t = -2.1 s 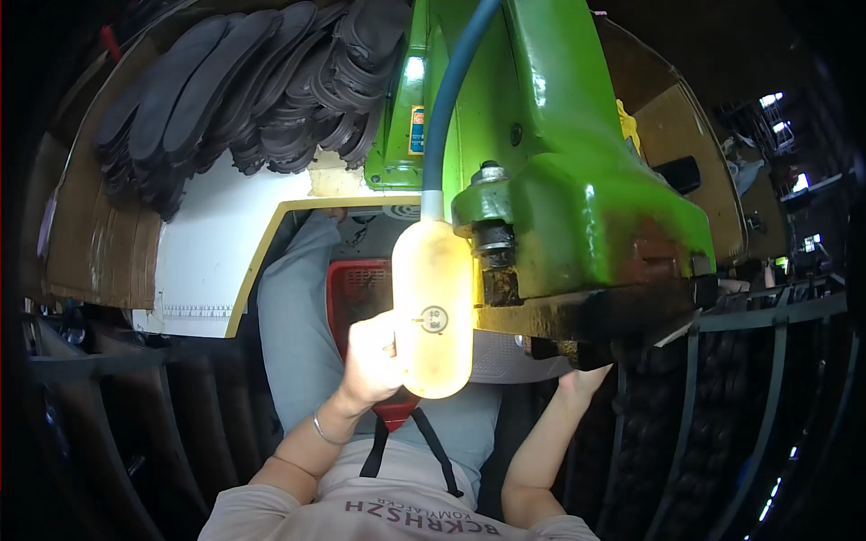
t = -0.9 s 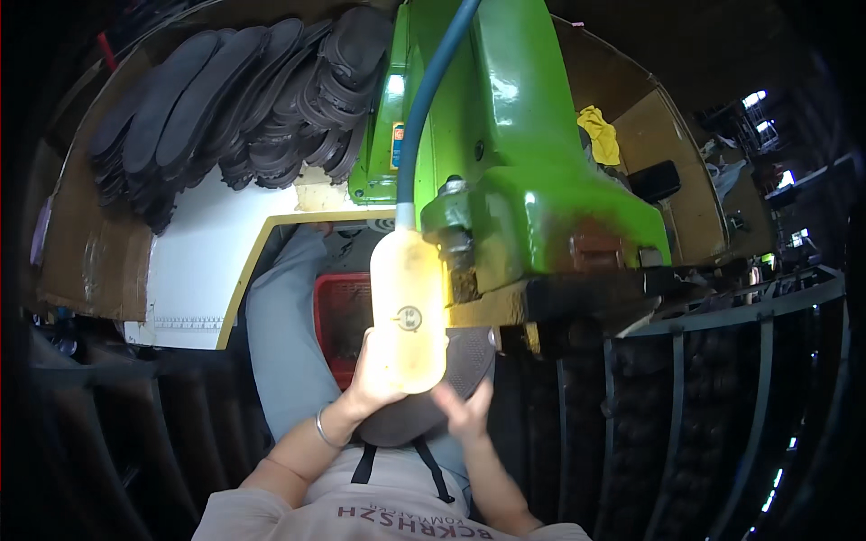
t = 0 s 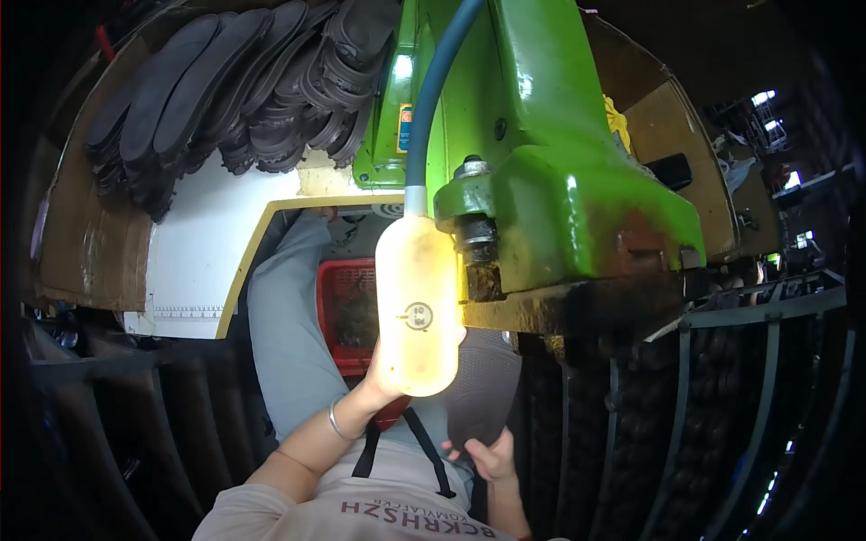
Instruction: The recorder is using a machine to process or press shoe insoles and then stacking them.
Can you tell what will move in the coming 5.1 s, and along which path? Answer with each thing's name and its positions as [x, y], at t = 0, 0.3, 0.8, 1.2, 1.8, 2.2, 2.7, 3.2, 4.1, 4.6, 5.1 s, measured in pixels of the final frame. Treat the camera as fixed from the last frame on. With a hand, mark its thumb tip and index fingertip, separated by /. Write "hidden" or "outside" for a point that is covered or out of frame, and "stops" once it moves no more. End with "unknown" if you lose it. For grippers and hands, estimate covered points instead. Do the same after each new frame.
dark brown insole: [482, 385] [483, 394] [473, 364] [472, 372] [488, 377] [460, 354] [372, 368] [406, 384] [491, 367] [481, 384] [486, 358]
left hand: [440, 349]/[443, 315] [434, 345]/[437, 339] [410, 346]/[407, 317] [444, 346]/[435, 333] [422, 352]/[410, 336] [371, 342]/[369, 323] [299, 382]/[293, 387] [372, 411]/[381, 409] [434, 370]/[434, 370] [391, 356]/[406, 332] [459, 360]/[458, 337]
right hand: [469, 440]/[468, 419] [484, 451]/[487, 427] [555, 368]/[562, 340] [452, 415]/[449, 394] [545, 401]/[550, 377] [551, 322]/[563, 287] [440, 343]/[455, 299] [441, 345]/[464, 317] [559, 378]/[546, 362] [543, 383]/[553, 371] [493, 354]/[516, 341]

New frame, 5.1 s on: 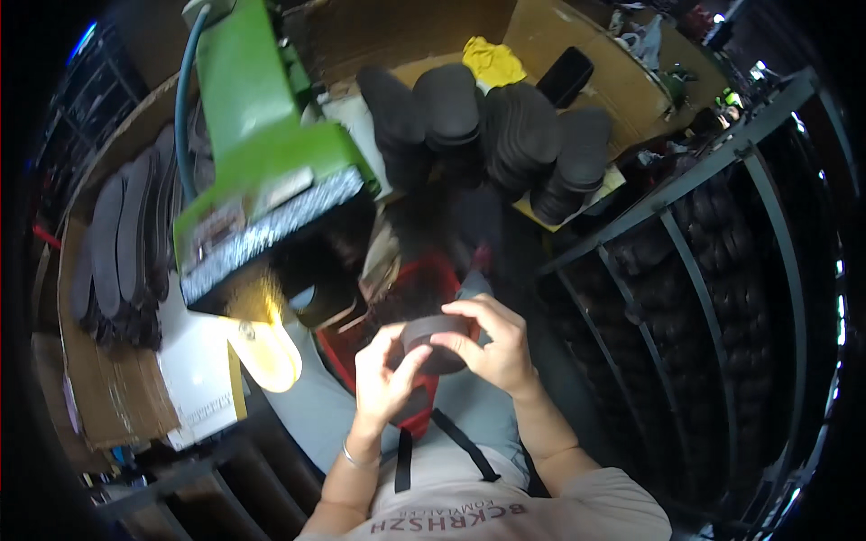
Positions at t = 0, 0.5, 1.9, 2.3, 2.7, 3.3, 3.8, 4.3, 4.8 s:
dark brown insole: [436, 338] [423, 115] [395, 96] stops
large double stack of insoles: [545, 149] [545, 149] [556, 152] [551, 168] [545, 227] [827, 291] [796, 195] [793, 185] [793, 185]
left hand: [425, 349]/[415, 329] [364, 347]/[364, 341] [481, 147]/[495, 162] [511, 166]/[494, 178] [496, 241]/[496, 212] [819, 219]/[785, 207] [803, 145]/[780, 159] [779, 148]/[762, 129] [368, 184]/[367, 171]
right hand: [444, 331]/[459, 310] [473, 170]/[469, 141] [613, 149]/[586, 156] [600, 166]/[577, 171] [581, 256]/[556, 249] [832, 337]/[821, 294] [816, 211]/[797, 191] [808, 207]/[801, 222] [611, 176]/[614, 168]

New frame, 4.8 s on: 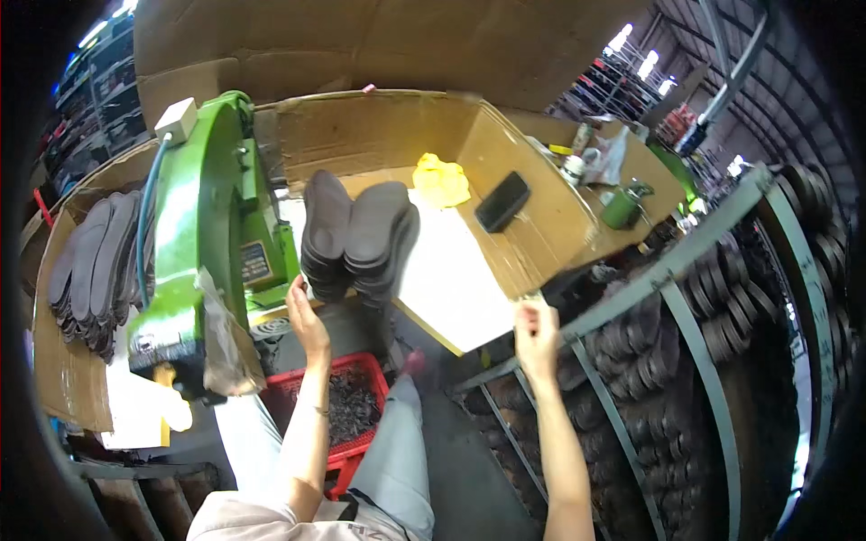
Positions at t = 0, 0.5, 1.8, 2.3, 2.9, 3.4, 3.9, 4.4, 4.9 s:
small double stack of insoles: [357, 241] [364, 234] [761, 436] [760, 388] hidden hidden hidden hidden hidden
dark brown insole: [114, 250] [114, 250] [114, 250] [114, 250] [114, 250] [96, 313] [283, 466] [303, 456] [318, 424]
left hand: [294, 289]/[300, 274] [302, 220]/[328, 224] [800, 374]/[762, 370] [764, 370]/[756, 356] [161, 356]/[163, 358] [109, 357]/[104, 356] [275, 443]/[274, 433] [288, 430]/[284, 414] [266, 421]/[264, 406]
right hand: [516, 311]/[523, 302] [400, 225]/[412, 240] [797, 446]/[784, 422] [778, 393]/[761, 377] [581, 398]/[598, 397] [441, 349]/[452, 339] [314, 501]/[308, 477] [344, 500]/[342, 478] [419, 376]/[414, 359]

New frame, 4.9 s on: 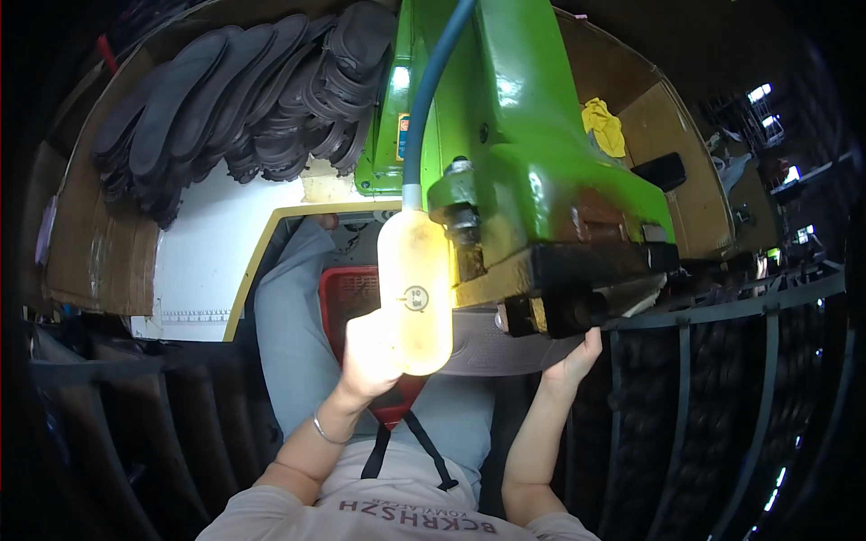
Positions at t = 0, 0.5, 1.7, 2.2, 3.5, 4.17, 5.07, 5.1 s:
dark brown insole: [487, 345] [373, 343] [480, 384] [440, 344] [483, 351] [416, 369] hidden hidden
left hand: [423, 333]/[423, 314] [285, 319]/[294, 308] [425, 357]/[424, 346] [383, 342]/[380, 321] [426, 335]/[423, 311] [373, 376]/[371, 357] [343, 80]/[317, 62] [355, 66]/[322, 45]
right hand: [585, 313]/[582, 295] [488, 334]/[493, 308] [513, 418]/[519, 402] [553, 315]/[547, 298] [597, 320]/[592, 319] [428, 352]/[447, 334] [598, 237]/[614, 227] [582, 226]/[597, 216]

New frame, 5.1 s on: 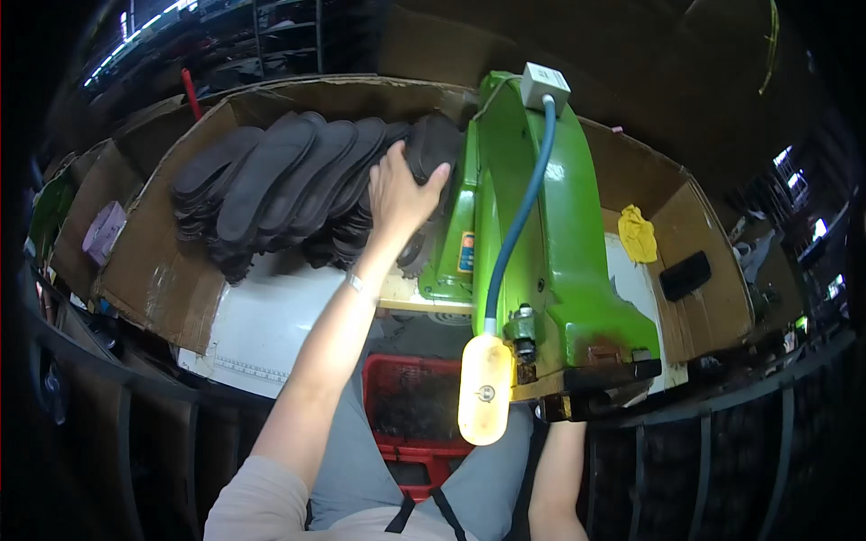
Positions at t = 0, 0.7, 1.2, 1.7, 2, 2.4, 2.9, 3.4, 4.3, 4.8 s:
dark brown insole: [433, 149] [444, 434] [485, 457] [515, 468] [502, 442] [429, 450] [463, 462] [503, 476] [404, 427] [463, 464]
left hand: [428, 182]/[401, 158] [393, 394]/[405, 395] [506, 432]/[507, 411] [482, 451]/[479, 411] [453, 428]/[457, 410] [363, 449]/[372, 439] [467, 421]/[473, 413] [461, 444]/[464, 417] [339, 397]/[337, 389] [446, 506]/[443, 493]
right hand: [612, 332]/[627, 322] [477, 472]/[474, 452] [432, 517]/[428, 497] [534, 509]/[550, 478] [581, 434]/[594, 406] [528, 433]/[537, 407] [486, 437]/[507, 416] [544, 516]/[547, 500] [491, 426]/[495, 410] [466, 424]/[499, 387]

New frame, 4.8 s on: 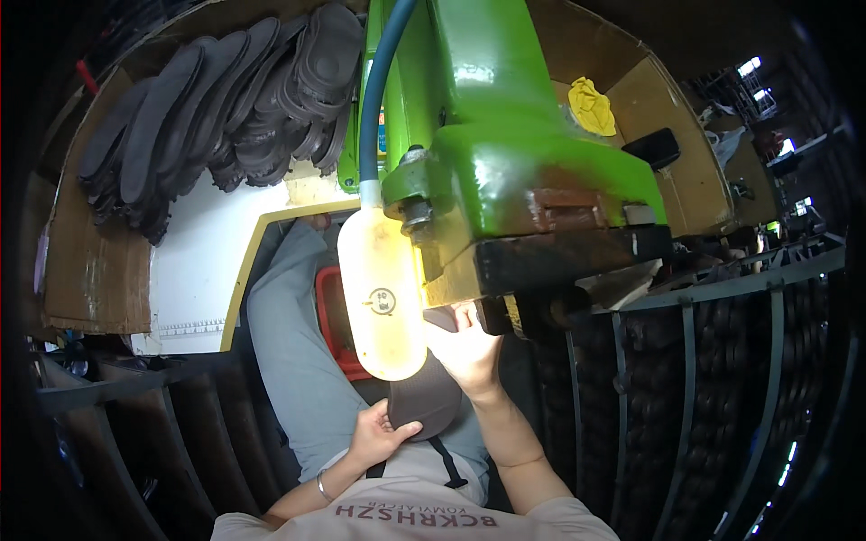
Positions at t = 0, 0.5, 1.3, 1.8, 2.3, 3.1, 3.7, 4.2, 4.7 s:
dark brown insole: [426, 379] [585, 146] hidden hidden hidden hidden hidden hidden hidden
dark brown insole: [329, 50] [329, 50] [406, 384] [446, 378] [463, 341] [381, 378] [450, 388] [485, 349] [473, 349]
left hand: [422, 427]/[416, 413] [333, 120]/[295, 106] [387, 360]/[381, 340] [427, 341]/[426, 325] [410, 335]/[408, 314] [357, 419]/[360, 398] [423, 346]/[424, 324] [402, 344]/[404, 319] [436, 346]/[427, 330]
right hand: [416, 334]/[446, 283] [595, 208]/[617, 204] [416, 422]/[408, 385] [457, 434]/[459, 409] [576, 304]/[572, 282] [454, 325]/[466, 291] [438, 453]/[436, 429] [577, 343]/[574, 321] [531, 365]/[523, 341]

